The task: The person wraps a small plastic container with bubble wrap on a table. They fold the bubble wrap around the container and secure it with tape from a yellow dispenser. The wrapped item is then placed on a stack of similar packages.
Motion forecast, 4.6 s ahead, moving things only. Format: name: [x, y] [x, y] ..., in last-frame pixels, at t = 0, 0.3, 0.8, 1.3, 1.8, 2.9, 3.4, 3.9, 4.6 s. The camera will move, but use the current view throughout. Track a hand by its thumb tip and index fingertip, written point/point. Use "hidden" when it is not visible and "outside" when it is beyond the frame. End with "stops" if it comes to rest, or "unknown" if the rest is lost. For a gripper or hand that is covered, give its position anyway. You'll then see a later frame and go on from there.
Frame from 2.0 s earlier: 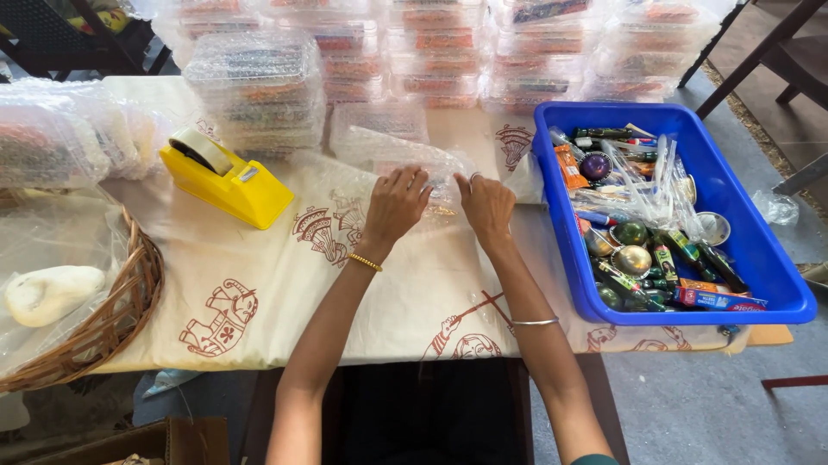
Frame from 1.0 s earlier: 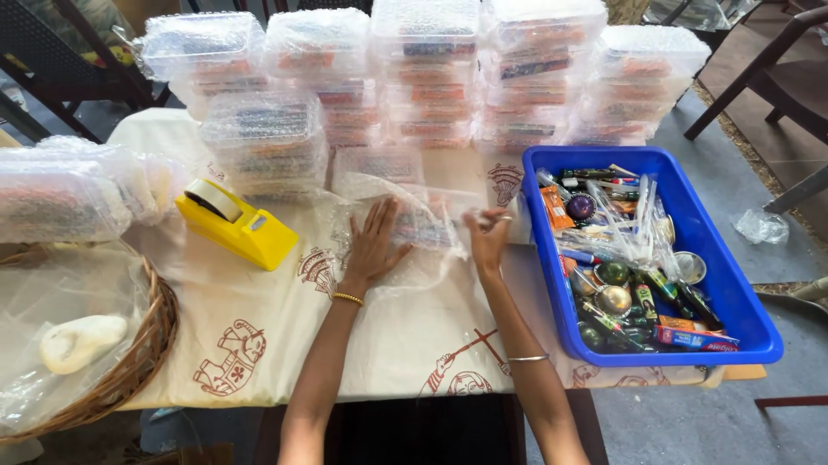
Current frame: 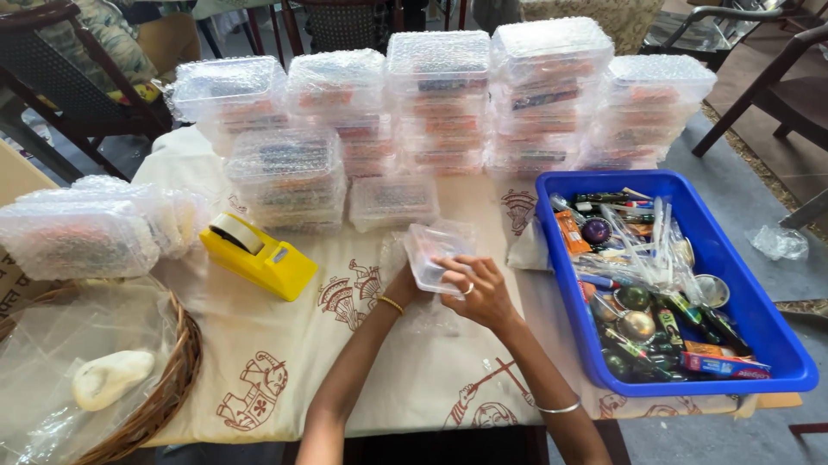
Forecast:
small clear plastic container of toiletries: [436, 260] [456, 248] [446, 238] [430, 273] [424, 281] [424, 281] [419, 281] [421, 287] [427, 273]
bubble wrap sheet: [430, 278] [431, 278] [430, 284] [440, 291] [445, 287] [427, 291] [427, 286] [423, 285] [424, 279]
left hand: [449, 285]/[453, 246] [458, 285]/[458, 251] [458, 302]/[476, 277] [497, 391]/[523, 346] [415, 258]/[419, 259] [385, 259]/[381, 253] [389, 262]/[386, 256] [370, 222]/[363, 221] [393, 253]/[387, 226]
right hand: [444, 286]/[448, 278] [461, 263]/[474, 236] [457, 249]/[467, 220] [448, 319]/[424, 277] [462, 253]/[487, 213] [455, 236]/[470, 228] [403, 315]/[422, 242] [407, 315]/[420, 247] [443, 329]/[419, 261]

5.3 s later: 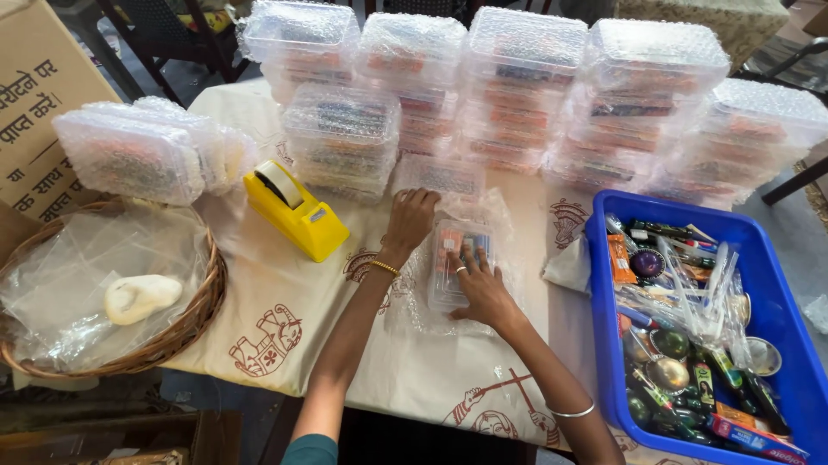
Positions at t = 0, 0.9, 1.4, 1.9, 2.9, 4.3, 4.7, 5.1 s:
left hand: [436, 207]/[437, 199] [438, 228]/[447, 219] [430, 221]/[432, 225] [428, 247]/[425, 208] [395, 222]/[404, 213] [455, 268]/[464, 236] [445, 258]/[422, 203] [443, 249]/[411, 198]
right hand: [452, 323]/[452, 250] [496, 232]/[506, 207] [500, 263]/[496, 243] [506, 272]/[505, 258] [506, 231]/[513, 228] [454, 346]/[451, 295] [461, 323]/[474, 290] [499, 312]/[496, 295]

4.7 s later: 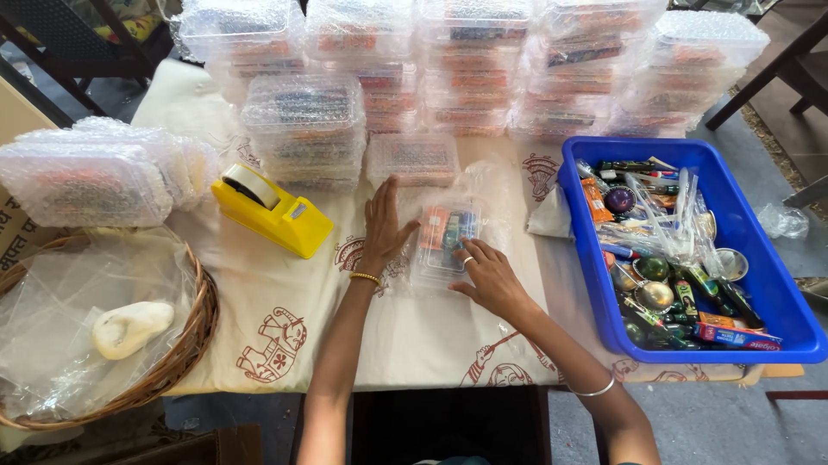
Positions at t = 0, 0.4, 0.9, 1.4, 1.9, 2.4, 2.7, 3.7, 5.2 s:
small clear plastic container of toiletries: [446, 240] [453, 240] [448, 231] [449, 233] [433, 236] [428, 237] [429, 239] [439, 243] [432, 246]
left hand: [426, 228]/[393, 177] [422, 219]/[382, 174] [460, 277]/[453, 257] [436, 298]/[460, 287] [457, 327]/[451, 297] [468, 295]/[481, 283] [470, 306]/[490, 281] [442, 240]/[440, 233] [439, 239]/[439, 235]
right hand: [452, 286]/[459, 253] [486, 270]/[481, 254] [461, 270]/[474, 215] [484, 262]/[451, 207] [468, 255]/[433, 215] [448, 210]/[442, 194] [440, 218]/[424, 184] [458, 233]/[450, 222] [452, 264]/[454, 258]

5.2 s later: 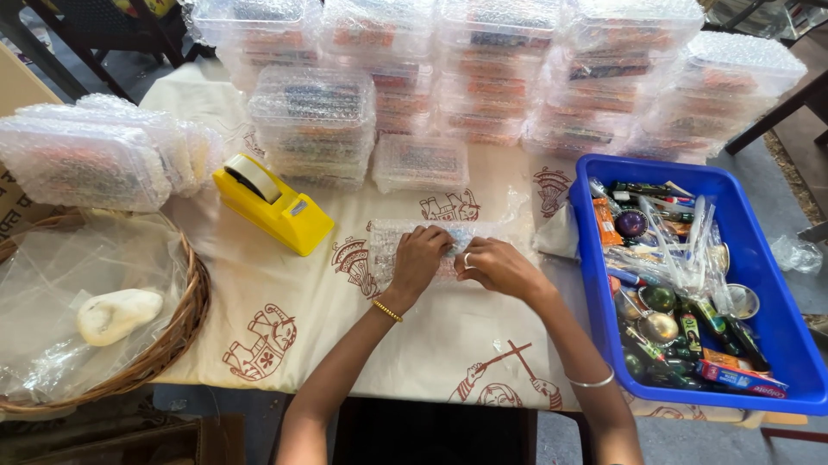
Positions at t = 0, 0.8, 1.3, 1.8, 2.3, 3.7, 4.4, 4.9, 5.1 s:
small clear plastic container of toiletries: [442, 254] [443, 254] [446, 253] [448, 256] [444, 254] [450, 250] [458, 249] stops
bubble wrap sheet: [446, 252] [445, 252] [451, 251] [448, 255] [444, 252] [454, 250] [471, 249] stops
left hand: [449, 247]/[450, 244] [446, 247]/[452, 242] [456, 251]/[454, 243] [441, 307]/[441, 237] [392, 269]/[392, 259] [438, 253]/[440, 248] stops
right hand: [462, 275]/[464, 269] [465, 265]/[464, 261] [454, 310]/[466, 283] [472, 278]/[470, 240] [471, 278]/[471, 238] [474, 277]/[468, 239] [302, 188]/[307, 201] [301, 186]/[300, 192] [317, 190]/[316, 194]

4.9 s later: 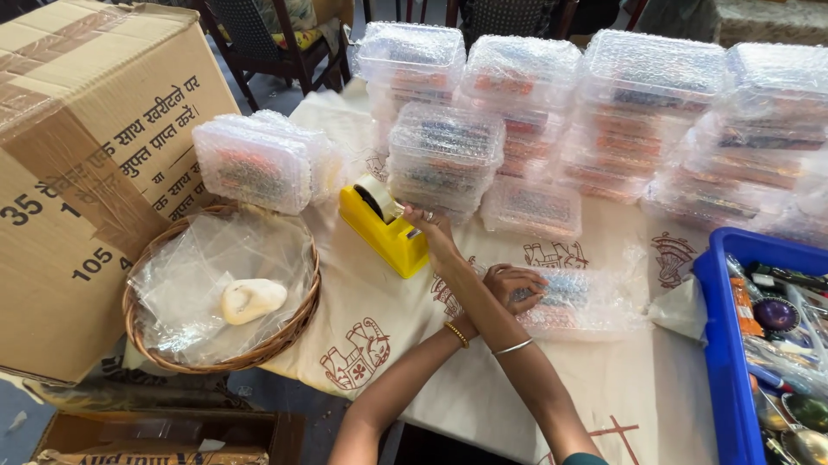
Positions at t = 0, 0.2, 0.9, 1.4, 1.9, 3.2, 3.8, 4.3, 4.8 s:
strip of clear tape: [393, 207] [403, 211] [416, 241] [427, 247] [496, 248] [558, 291] hidden hidden hidden
left hand: [539, 300]/[534, 297] [537, 300]/[534, 298] [538, 301]/[535, 298] [539, 302]/[536, 300] [542, 305]/[539, 290] [541, 295]/[548, 275] [539, 296]/[546, 280] stops
right hand: [407, 212]/[404, 216] [421, 218]/[419, 221] [421, 246]/[419, 248] [428, 248]/[433, 253] [500, 255]/[502, 257] [557, 304]/[571, 302] [564, 304]/[603, 269] [566, 305]/[602, 264] [542, 304]/[560, 276]

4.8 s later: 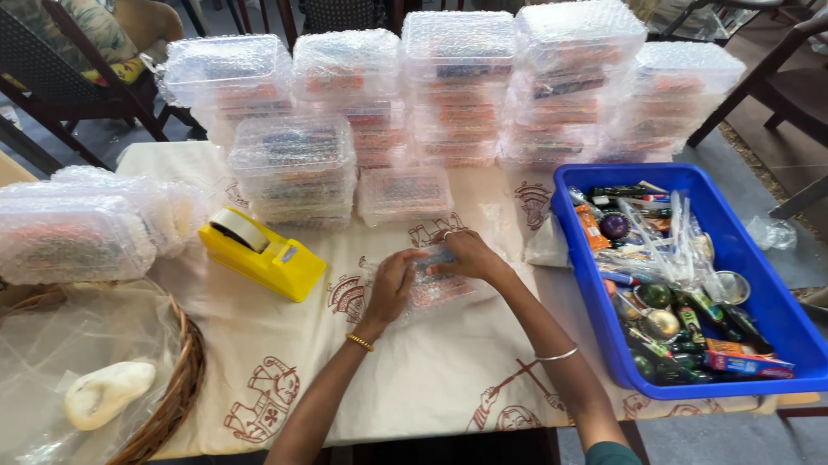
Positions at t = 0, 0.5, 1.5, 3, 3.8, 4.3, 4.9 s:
small clear plastic container of toiletries: [440, 276] [450, 284] [449, 222] [451, 236] [458, 242] [449, 247] [451, 242]
bubble wrap sheet: [440, 276] [445, 284] [448, 225] [451, 232] [458, 240] [449, 244] [451, 239]
left hand: [414, 267]/[419, 256] [448, 330]/[442, 328] [447, 211]/[419, 168] [450, 219]/[444, 195] [470, 228]/[465, 201] [452, 209]/[454, 197] [449, 231]/[445, 189]
right hand: [428, 277]/[439, 247] [440, 281]/[456, 248] [471, 216]/[475, 187] [462, 211]/[472, 201] [463, 209]/[475, 203] [457, 216]/[458, 201] [459, 222]/[454, 212]

